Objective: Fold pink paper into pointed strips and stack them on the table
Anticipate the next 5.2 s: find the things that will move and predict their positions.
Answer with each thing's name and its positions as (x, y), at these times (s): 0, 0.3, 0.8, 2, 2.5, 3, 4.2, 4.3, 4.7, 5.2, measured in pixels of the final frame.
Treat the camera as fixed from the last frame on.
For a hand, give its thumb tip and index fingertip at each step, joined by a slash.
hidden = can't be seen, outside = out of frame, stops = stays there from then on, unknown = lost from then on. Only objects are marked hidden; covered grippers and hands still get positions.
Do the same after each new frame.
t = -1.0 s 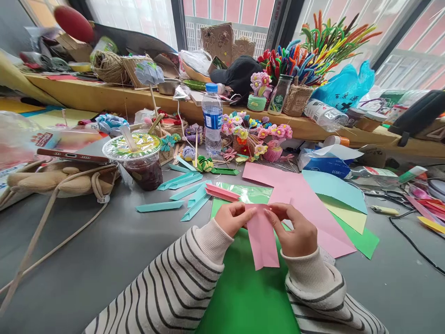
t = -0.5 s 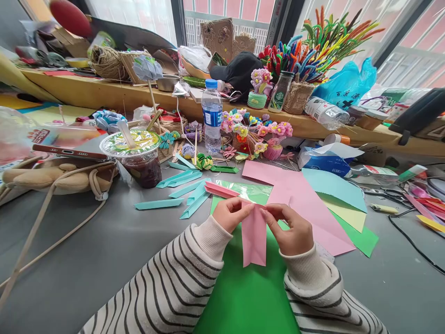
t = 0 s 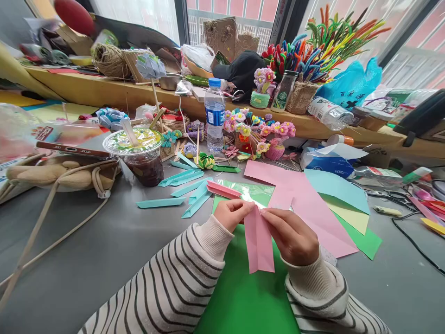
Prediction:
small creased pink paper strip: (259, 239) (257, 240) (255, 241) (256, 250) (259, 238) (256, 245) (255, 248) (255, 247) (253, 251) (253, 255)
left hand: (259, 204)/(257, 211) (259, 204)/(256, 212) (261, 207)/(257, 213) (264, 213)/(259, 217) (265, 219)/(263, 219) (267, 225)/(267, 224) (267, 225)/(264, 228) (267, 226)/(264, 228) (269, 229)/(256, 234) (268, 230)/(261, 233)
right hand: (269, 222)/(260, 214) (265, 224)/(257, 216) (266, 224)/(254, 220) (262, 220)/(261, 229) (267, 216)/(268, 223) (267, 217)/(265, 219) (265, 214)/(270, 227) (269, 210)/(271, 223) (264, 216)/(271, 231) (264, 216)/(270, 231)

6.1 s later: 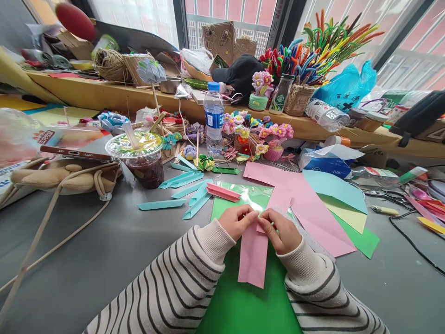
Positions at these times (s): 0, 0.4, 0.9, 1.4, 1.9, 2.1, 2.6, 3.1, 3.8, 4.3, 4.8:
small creased pink paper strip: (253, 251) (251, 246) (246, 248) (245, 240) (249, 242) (250, 240) (251, 237) (263, 195) (252, 197) (259, 193) (262, 192)
left hand: (260, 213)/(255, 225) (261, 213)/(254, 221) (258, 211)/(251, 217) (255, 205)/(249, 210) (258, 212)/(254, 216) (258, 211)/(254, 215) (264, 221)/(258, 224) (261, 210)/(261, 210) (257, 206)/(253, 204) (256, 206)/(250, 206) (259, 213)/(252, 209)
right hand: (261, 219)/(261, 227) (260, 220)/(261, 227) (259, 220)/(259, 228) (259, 218)/(259, 226) (258, 221)/(262, 231) (259, 219)/(264, 230) (263, 216)/(266, 227) (276, 204)/(279, 210) (258, 216)/(258, 226) (272, 211)/(266, 196) (266, 216)/(258, 213)

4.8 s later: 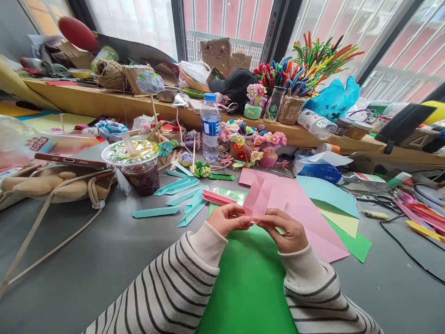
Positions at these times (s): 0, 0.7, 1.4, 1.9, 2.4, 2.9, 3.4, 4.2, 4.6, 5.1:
small creased pink paper strip: (257, 199) (256, 201) (255, 201) (256, 203) (254, 202) (256, 201) (259, 205) (269, 205) (265, 207) (263, 206)
left hand: (255, 220)/(248, 215) (259, 226)/(249, 217) stops
right hand: (261, 223)/(254, 219) (259, 220)/(258, 220) (259, 220)/(260, 223) (259, 218)/(260, 224) (258, 218)/(264, 217) (256, 219)/(260, 227) (255, 219)/(256, 227) (258, 215)/(263, 228) (254, 217)/(260, 231) (254, 217)/(260, 232)

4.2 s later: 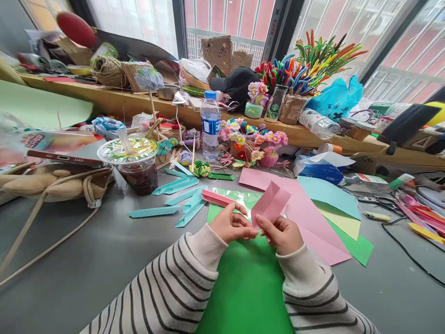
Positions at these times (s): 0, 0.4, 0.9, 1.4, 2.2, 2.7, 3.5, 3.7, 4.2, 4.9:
small creased pink paper strip: (270, 206) (265, 207) (263, 207) (252, 203) (260, 219) (254, 238) (249, 240) (248, 239) (250, 247) (247, 244)
left hand: (260, 234)/(244, 216) (259, 234)/(242, 218) (259, 231)/(246, 215) (261, 232)/(248, 211) (264, 243)/(259, 213) (257, 219)/(250, 228) (253, 213)/(253, 220) (253, 213)/(253, 220) (253, 214)/(250, 225) (253, 214)/(253, 221)
right hand: (258, 216)/(263, 230) (254, 218)/(259, 233) (254, 218)/(260, 234) (256, 220)/(260, 232) (265, 215)/(265, 216) (263, 218)/(261, 215) (263, 227)/(256, 221) (263, 225)/(257, 218) (261, 231)/(254, 223) (260, 232)/(250, 224)

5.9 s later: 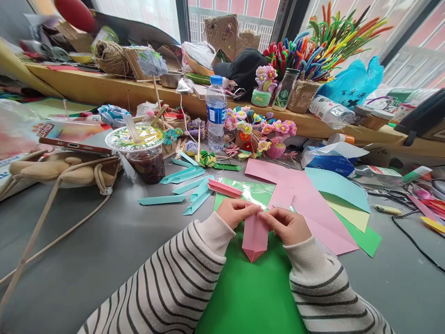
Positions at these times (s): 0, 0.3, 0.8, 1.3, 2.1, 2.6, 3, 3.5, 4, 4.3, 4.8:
small creased pink paper strip: (255, 234) (258, 226) (258, 233) (256, 237) (254, 229) (251, 222) (259, 227) (253, 196) (255, 197) (258, 191) (258, 191)
left hand: (262, 208)/(262, 213) (265, 212)/(264, 217) (268, 220)/(268, 221) (269, 226)/(266, 231) (265, 217)/(263, 220) (260, 209)/(257, 215) (267, 215)/(261, 227) (266, 212)/(260, 216) (265, 211)/(259, 217) (260, 202)/(255, 208) (261, 203)/(253, 205)
right hand: (262, 214)/(261, 220) (267, 211)/(267, 215) (268, 210)/(266, 215) (266, 210)/(266, 222) (266, 211)/(263, 212) (268, 213)/(265, 212) (271, 206)/(271, 211) (266, 207)/(267, 215) (282, 199)/(276, 206) (264, 209)/(264, 220) (271, 213)/(263, 203)

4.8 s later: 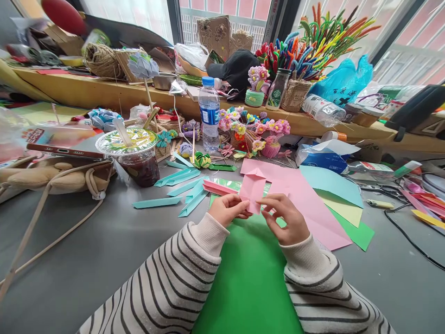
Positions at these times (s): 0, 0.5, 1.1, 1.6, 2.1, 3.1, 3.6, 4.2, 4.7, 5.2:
small creased pink paper strip: (252, 191) (257, 193) (255, 193) (254, 196) (251, 192) (251, 191) (250, 193) (249, 194) (248, 195) (248, 199)
left hand: (255, 203)/(248, 205) (257, 207)/(251, 207) (261, 214)/(254, 208) (261, 222)/(253, 204) (260, 216)/(251, 201) (256, 202)/(250, 209) (256, 206)/(252, 211) (257, 209)/(256, 213) (261, 213)/(258, 216) (263, 220)/(261, 223)
right hand: (266, 212)/(258, 202) (260, 215)/(255, 210) (259, 209)/(260, 210) (259, 210)/(260, 213) (259, 211)/(266, 194) (258, 206)/(258, 212) (256, 207)/(259, 214) (258, 207)/(260, 214) (259, 207)/(260, 213) (263, 207)/(266, 224)

